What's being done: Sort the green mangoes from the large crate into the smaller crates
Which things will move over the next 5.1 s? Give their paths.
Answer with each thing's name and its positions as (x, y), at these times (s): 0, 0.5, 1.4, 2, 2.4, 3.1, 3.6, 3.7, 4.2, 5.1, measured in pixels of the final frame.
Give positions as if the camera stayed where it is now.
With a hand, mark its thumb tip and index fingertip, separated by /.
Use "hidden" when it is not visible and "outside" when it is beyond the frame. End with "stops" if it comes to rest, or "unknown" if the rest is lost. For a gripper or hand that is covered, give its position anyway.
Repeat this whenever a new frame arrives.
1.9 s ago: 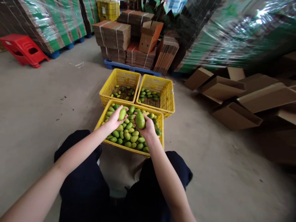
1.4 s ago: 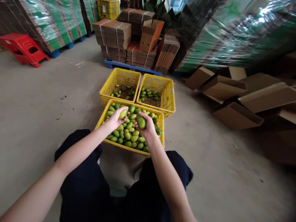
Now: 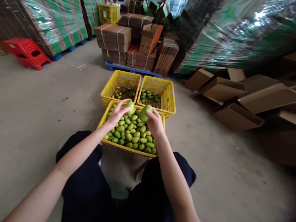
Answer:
light green mango: (130, 108) (127, 113) (124, 91) hidden hidden hidden hidden hidden hidden hidden
green mango: (146, 113) (143, 115) (162, 121) (138, 137) (159, 93) hidden hidden hidden hidden hidden
large dark green mango: hidden hidden hidden (150, 126) (150, 126) (149, 126) (159, 118) (168, 128) (166, 124) (150, 114)
left hand: (131, 108)/(131, 101) (125, 108)/(129, 103) (120, 99)/(118, 96) unknown
right hand: (145, 111)/(146, 109) (148, 108)/(143, 104) (164, 113)/(160, 111) (136, 132)/(133, 131) (155, 106)/(153, 107) (148, 133)/(147, 124) (163, 115)/(158, 111) (177, 123)/(159, 121) (158, 124)/(163, 120) (142, 117)/(149, 110)

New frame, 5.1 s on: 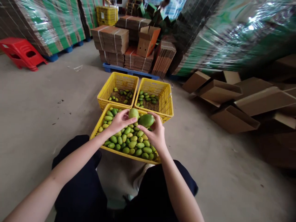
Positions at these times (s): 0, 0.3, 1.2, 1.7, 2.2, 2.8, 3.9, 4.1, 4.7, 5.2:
large dark green mango: (146, 121) (139, 127) (145, 120) (147, 126) (143, 129) (141, 130) (138, 131) (139, 130) stops
yellow-green mango: (134, 114) (130, 122) (130, 115) (116, 114) (123, 118) (122, 120) (121, 123) (120, 123) (119, 120) (121, 122)
left hand: (138, 118)/(135, 115) (133, 113)/(132, 125) (131, 118)/(129, 112) (120, 107)/(119, 111) (122, 111)/(128, 113) (122, 113)/(126, 115) (125, 116)/(126, 117) (123, 117)/(123, 117) (120, 116)/(123, 115) (124, 114)/(125, 117)
right hand: (138, 123)/(145, 115) (142, 116)/(135, 128) (140, 123)/(146, 118) (148, 119)/(147, 121) (143, 121)/(141, 122) (144, 118)/(140, 123) (137, 121)/(136, 122) (139, 121)/(137, 123) (142, 120)/(139, 121) (139, 119)/(138, 121)

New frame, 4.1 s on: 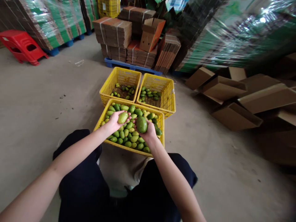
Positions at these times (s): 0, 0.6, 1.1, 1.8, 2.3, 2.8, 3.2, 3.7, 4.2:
large dark green mango: (142, 124) (144, 123) (143, 123) (144, 122) (144, 123) (150, 126) (152, 128) (146, 137) (146, 132)
yellow-green mango: (123, 117) (122, 115) (124, 116) (125, 116) (124, 117) (134, 116) (137, 118) (117, 157) (114, 152)
left hand: (126, 111)/(126, 111) (122, 111)/(126, 109) (127, 109)/(128, 111) (126, 108)/(129, 111) (128, 112)/(129, 111) (132, 113)/(139, 112) (134, 113)/(142, 119) (118, 146)/(127, 156) (116, 149)/(123, 147)
right hand: (141, 116)/(139, 118) (144, 115)/(142, 115) (142, 114)/(141, 115) (145, 114)/(142, 115) (142, 115)/(143, 116) (152, 120)/(146, 119) (154, 121)/(147, 123) (147, 130)/(137, 133) (147, 125)/(144, 130)

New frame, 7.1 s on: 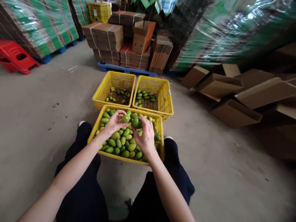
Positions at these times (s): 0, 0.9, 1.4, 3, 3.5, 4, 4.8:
large dark green mango: (136, 123) (140, 127) (140, 129) (155, 137) (154, 149) (155, 108) hidden
yellow-green mango: (125, 119) (119, 122) (118, 124) (121, 150) hidden hidden hidden
left hand: (130, 125)/(125, 115) (121, 114)/(124, 118) (122, 115)/(121, 119) (129, 143)/(127, 144) unknown
right hand: (133, 127)/(138, 118) (142, 118)/(140, 121) (138, 120)/(138, 123) (155, 130)/(155, 130) (154, 144)/(152, 143) (162, 109)/(160, 111) (150, 140)/(153, 133)

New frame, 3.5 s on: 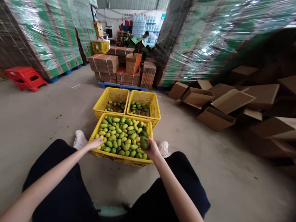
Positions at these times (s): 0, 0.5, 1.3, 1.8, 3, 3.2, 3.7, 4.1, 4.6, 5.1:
large dark green mango: (144, 143) (143, 111) hidden hidden hidden hidden hidden hidden hidden hidden
large dark green mango: (145, 134) (145, 134) (143, 135) (137, 131) (149, 120) (138, 118) (133, 118) (129, 117) (131, 121) (132, 121)
right hand: (144, 139)/(142, 138) (148, 111)/(147, 113) (143, 141)/(145, 135) (139, 130)/(140, 129) (153, 115)/(150, 115) (141, 118)/(138, 117) (128, 119)/(133, 114) (125, 120)/(130, 114) (133, 117)/(132, 121) (129, 122)/(135, 121)

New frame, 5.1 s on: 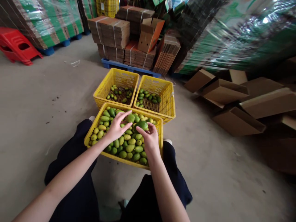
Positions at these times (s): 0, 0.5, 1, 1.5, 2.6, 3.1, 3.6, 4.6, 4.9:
large dark green mango: (142, 126) (142, 121) (138, 131) (139, 131) (139, 133) (141, 134) (140, 131) (141, 127) (139, 127)
small green mango: (130, 118) (128, 117) (120, 123) (120, 125) (119, 127) (122, 127) (123, 127) (128, 123) (128, 123)
left hand: (132, 123)/(133, 113) (126, 117)/(129, 114) (123, 112)/(124, 119) (121, 116)/(123, 119) (126, 119)/(123, 119) (127, 119)/(128, 122) (124, 124)/(128, 123) (133, 127)/(133, 119) (133, 128)/(134, 120)
right hand: (137, 126)/(145, 123) (144, 122)/(148, 120) (139, 120)/(138, 123) (138, 120)/(138, 124) (141, 124)/(140, 124) (141, 124)/(139, 124) (140, 124)/(141, 126) (136, 128)/(138, 122) (137, 130)/(136, 123)

